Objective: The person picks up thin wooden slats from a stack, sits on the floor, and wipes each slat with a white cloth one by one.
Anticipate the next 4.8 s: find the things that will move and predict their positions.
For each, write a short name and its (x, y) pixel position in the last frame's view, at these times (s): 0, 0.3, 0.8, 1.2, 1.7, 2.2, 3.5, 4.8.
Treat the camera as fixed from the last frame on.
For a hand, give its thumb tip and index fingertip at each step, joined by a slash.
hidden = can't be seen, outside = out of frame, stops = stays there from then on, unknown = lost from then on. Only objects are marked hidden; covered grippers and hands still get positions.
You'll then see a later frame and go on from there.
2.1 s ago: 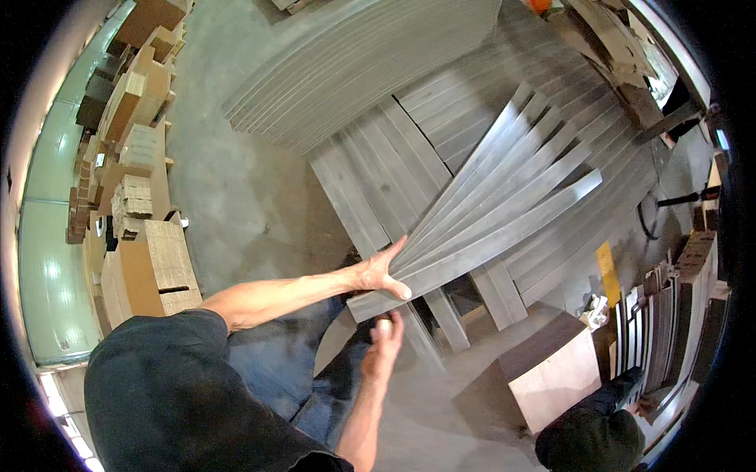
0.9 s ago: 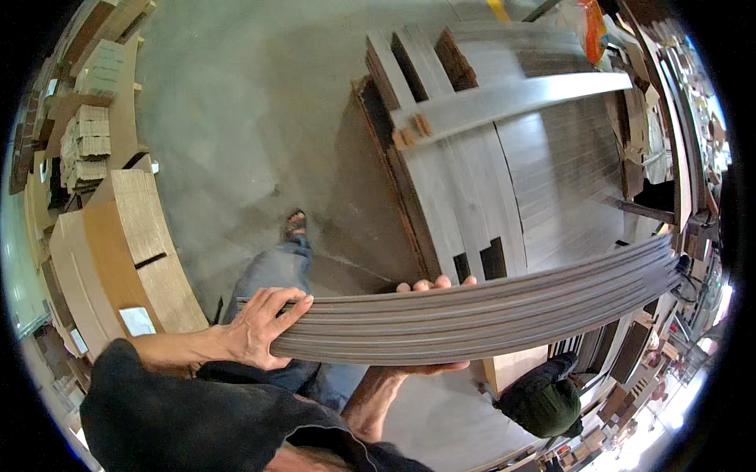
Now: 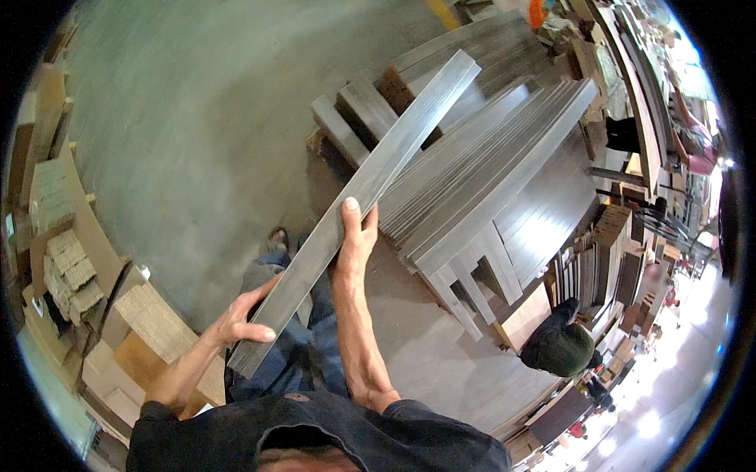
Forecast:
bundle of gray wooden slats: (364, 195) (419, 149) (465, 116) (458, 135) (440, 159) (475, 128) (465, 122) (468, 145)
left hand: (270, 339)/(281, 280) (338, 244)/(354, 195) (406, 167)/(413, 142) (406, 183)/(415, 151) (407, 202)/(407, 165) (441, 167)/(416, 145) (448, 120)/(439, 118) (508, 119)/(503, 117)
right hand: (351, 204)/(367, 199) (424, 138)/(428, 154) (468, 110)/(469, 127) (424, 177)/(451, 173) (356, 230)/(353, 223) (359, 218)/(354, 212) (312, 281)/(316, 272) (512, 267)/(497, 262)

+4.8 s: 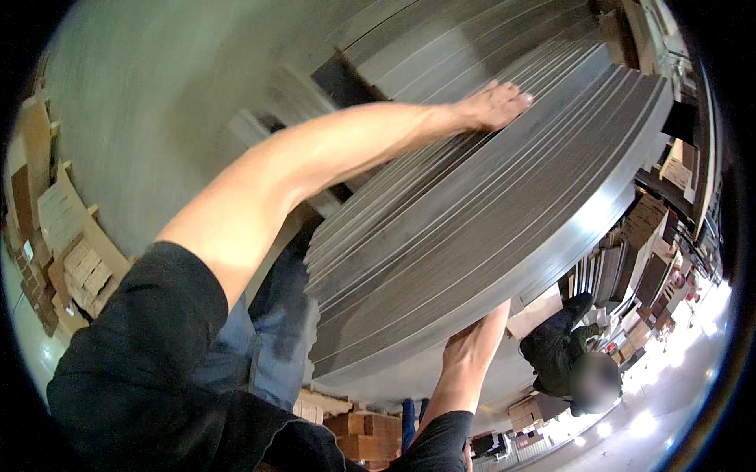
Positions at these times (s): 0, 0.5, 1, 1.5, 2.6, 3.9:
bundle of gray wooden slats: (461, 147) (438, 149) (438, 149) (438, 149) (438, 149) hidden
left hand: (526, 111)/(521, 102) (315, 195)/(332, 193) (338, 238)/(341, 218) (323, 242)/(318, 219) (216, 260)/(207, 238) (200, 250)/(197, 243)
right hand: (498, 316)/(484, 301) (447, 347)/(434, 335) (387, 356)/(377, 346) (390, 349)/(376, 345) (393, 268)/(380, 257) (289, 367)/(291, 360)

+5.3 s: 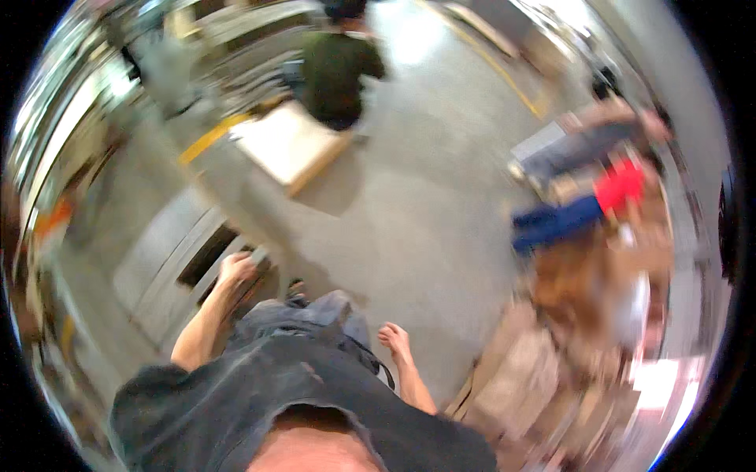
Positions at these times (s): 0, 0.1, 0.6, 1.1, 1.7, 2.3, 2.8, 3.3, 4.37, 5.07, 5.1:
left hand: (251, 258)/(253, 257) (251, 263)/(252, 260) (257, 286)/(256, 287) (252, 268)/(248, 270) (221, 221)/(221, 223) (226, 232)/(231, 234) (204, 182)/(207, 184) (197, 147)/(195, 145) (190, 158)/(188, 159) (189, 166)/(187, 166) (189, 166)/(187, 167)
right hand: (384, 328)/(384, 323) (380, 317)/(380, 313) (346, 220)/(344, 216) (327, 226)/(326, 225) (275, 154)/(279, 153) (228, 143)/(233, 143) (242, 131)/(245, 131) (252, 145)/(254, 143) (249, 146)/(248, 132) (242, 112)/(238, 117) (241, 112)/(237, 116)

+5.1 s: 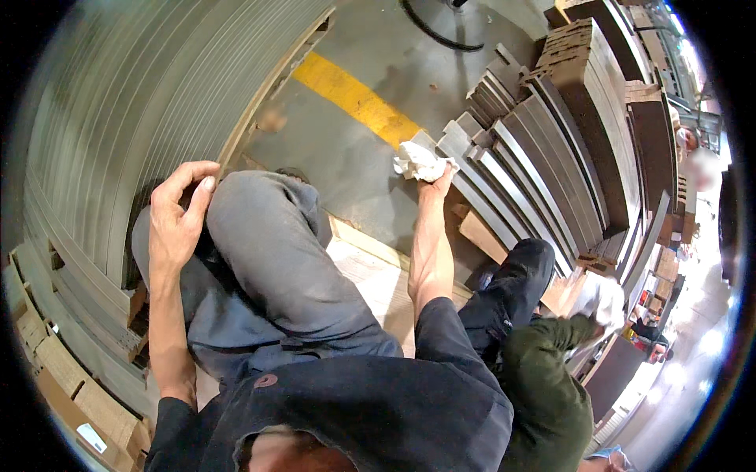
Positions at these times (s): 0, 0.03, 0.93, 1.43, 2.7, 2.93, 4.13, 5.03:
white cloth: (421, 163) (420, 162) (175, 115) (120, 90) (336, 66) (334, 62) (223, 211) (425, 102)
gray wooden slat: (472, 195) (472, 194) (325, 150) hidden (85, 155) (80, 147) (103, 77) (155, 28)
left hand: (207, 181)/(213, 169) (207, 182)/(212, 169) (98, 52)/(139, 21) (119, 60)/(128, 43) unknown
right hand: (450, 163)/(440, 154) (450, 162)/(440, 153) (218, 68)/(194, 65) (162, 98)/(178, 38) (345, 76)/(338, 48) (354, 62)/(356, 39) (234, 203)/(235, 154) (407, 129)/(412, 119)

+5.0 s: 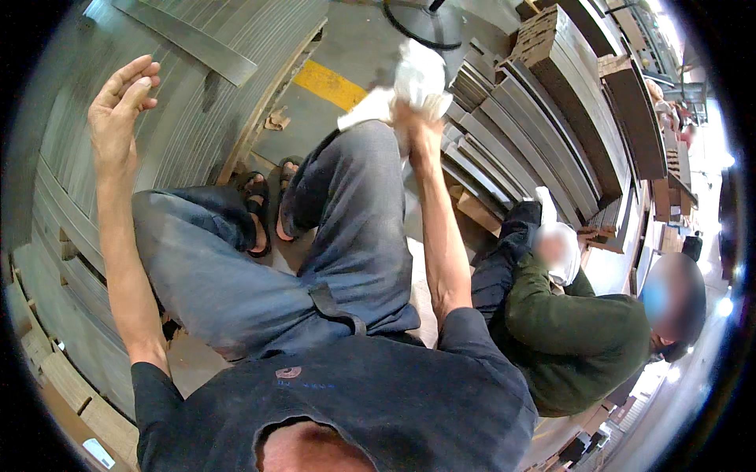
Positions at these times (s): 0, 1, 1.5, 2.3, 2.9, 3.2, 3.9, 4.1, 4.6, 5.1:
white cloth: (413, 83) (385, 176) (403, 179) (387, 29) outside outside (333, 86) (353, 105) (239, 104) (457, 35)
gray wooden slat: hidden (465, 176) (466, 178) (410, 97) outside outside (373, 26) (377, 37) (203, 126) (166, 119)
left hand: (144, 78)/(150, 59) (144, 90)/(149, 70) (144, 92)/(148, 73) (216, 75)/(218, 49) (345, 5)/outside (323, 5)/outside (283, 39)/(279, 8) outside (83, 277)/(67, 231) (130, 339)/(108, 315)
right hand: (401, 107)/(405, 101) (388, 174)/(392, 171) (414, 169)/(420, 170) (407, 42)/(412, 18) outside outside (343, 68)/(352, 58) (346, 92)/(348, 82) (248, 98)/(241, 87) (444, 32)/(449, 26)

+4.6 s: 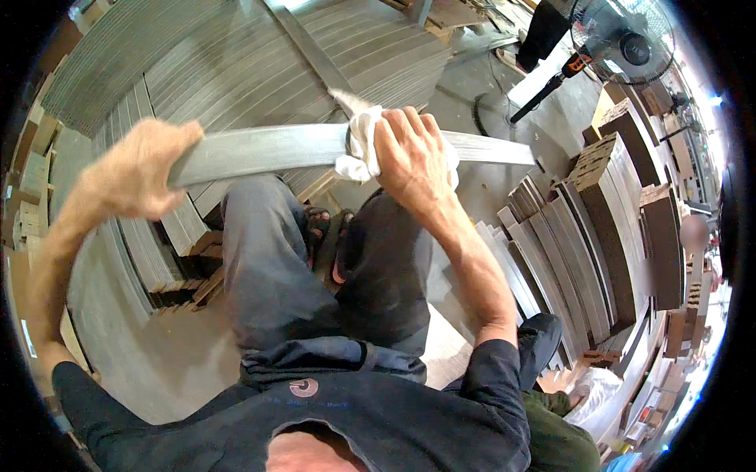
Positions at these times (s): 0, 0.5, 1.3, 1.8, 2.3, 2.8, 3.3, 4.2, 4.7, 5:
white cloth: (372, 144) (532, 152) (333, 171) (330, 181) (332, 171) (500, 212) (483, 238) (510, 62) (404, 69) (394, 113)
gray wooden slat: (366, 144) (322, 123) (277, 60) (300, 65) (312, 69) (298, 58) stops
gray wooden slat: hidden hidden hidden hidden hidden hidden hidden (424, 109) (445, 157) hidden
left hand: (174, 187)/(191, 143) (170, 267)/(161, 236) (291, 93)/(276, 91) (314, 89)/(295, 89) (322, 89)/(299, 90) (333, 62)/(325, 43) (348, 88)/(352, 72) (443, 85)/(428, 76) (398, 137)/(401, 119) (358, 98)/(366, 79)
right hand: (379, 143)/(381, 133) (522, 147)/(528, 143) (330, 148)/(335, 140) (323, 156)/(326, 151) (324, 153)/(325, 144) (512, 207)/(514, 205) (479, 241)/(488, 233) (536, 32)/(529, 26) (411, 63)/(408, 42) (383, 124)/(382, 106)

